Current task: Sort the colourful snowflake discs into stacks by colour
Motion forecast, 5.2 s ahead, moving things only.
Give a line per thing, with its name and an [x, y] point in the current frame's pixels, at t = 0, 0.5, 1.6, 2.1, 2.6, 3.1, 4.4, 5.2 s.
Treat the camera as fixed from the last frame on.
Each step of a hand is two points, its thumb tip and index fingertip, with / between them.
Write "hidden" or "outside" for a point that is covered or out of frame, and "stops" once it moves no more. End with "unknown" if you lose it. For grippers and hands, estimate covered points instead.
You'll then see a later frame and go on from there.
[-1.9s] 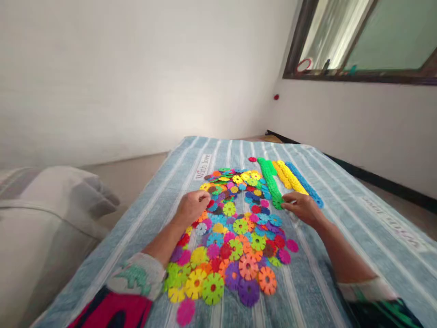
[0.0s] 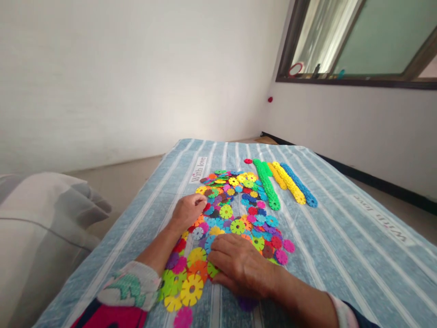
lime green snowflake disc: [212, 269] [215, 260] [228, 237] stops
right hand: [207, 279]/[214, 273] [212, 269]/[215, 266] [247, 217]/[242, 217] [258, 208]/[254, 209] [241, 224]/[237, 226] [241, 223]/[238, 224] [244, 209]/[240, 213] unknown

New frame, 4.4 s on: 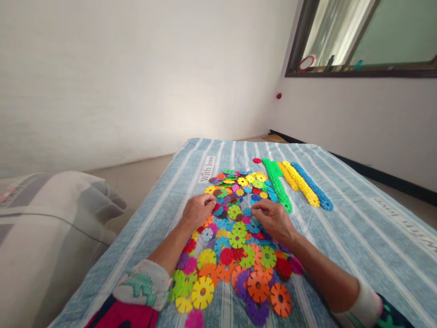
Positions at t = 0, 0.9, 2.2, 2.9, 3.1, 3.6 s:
yellow snowflake disc: hidden hidden [329, 198] [323, 200] [317, 202] [317, 202]

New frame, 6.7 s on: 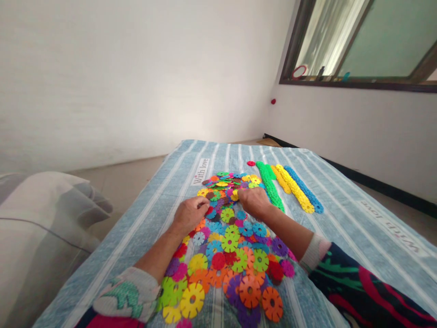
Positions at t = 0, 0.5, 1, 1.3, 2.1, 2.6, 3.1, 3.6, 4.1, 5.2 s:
yellow snowflake disc: [236, 195] [257, 196] [317, 193] [321, 202] [309, 204] [310, 206] stops
right hand: [241, 197]/[242, 197] [257, 196]/[262, 202] [317, 192]/[317, 198] [319, 201]/[320, 206] [312, 204]/[306, 201] [311, 203]/[306, 197] [311, 208]/[298, 201] [289, 207]/[281, 200] [248, 205]/[244, 201] unknown

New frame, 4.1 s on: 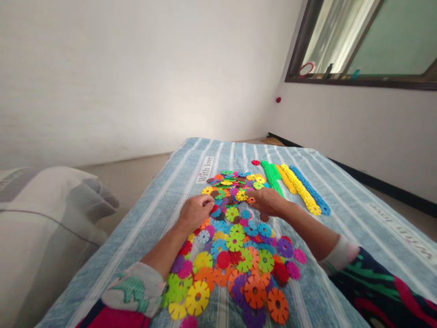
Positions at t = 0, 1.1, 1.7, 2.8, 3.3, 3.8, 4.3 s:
yellow snowflake disc: [241, 195] hidden [284, 200] [283, 201] [298, 193] [303, 195] [306, 196]

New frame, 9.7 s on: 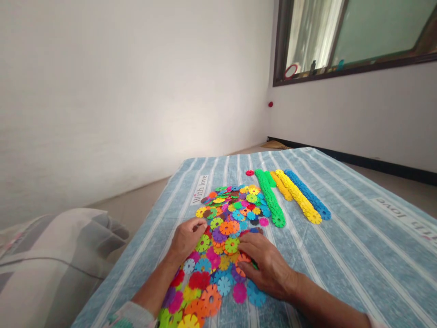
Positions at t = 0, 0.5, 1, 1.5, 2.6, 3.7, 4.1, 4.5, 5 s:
pile of mixed-colour snowflake discs: [222, 248] [222, 243] [221, 250] [221, 250] [227, 257] [227, 254] [225, 250] [224, 247] [225, 246]
left hand: [205, 225]/[207, 228] [208, 227]/[211, 229] [209, 226]/[211, 231] [203, 222]/[205, 222] [227, 218]/[230, 214] [231, 232]/[232, 228] [223, 214]/[224, 213] [231, 206]/[233, 207] [234, 205]/[236, 202]
right hand: [240, 263]/[236, 256] [236, 271]/[236, 268] [251, 244]/[257, 258] [251, 247]/[256, 259] [257, 237]/[259, 247] [255, 239]/[257, 252] stops

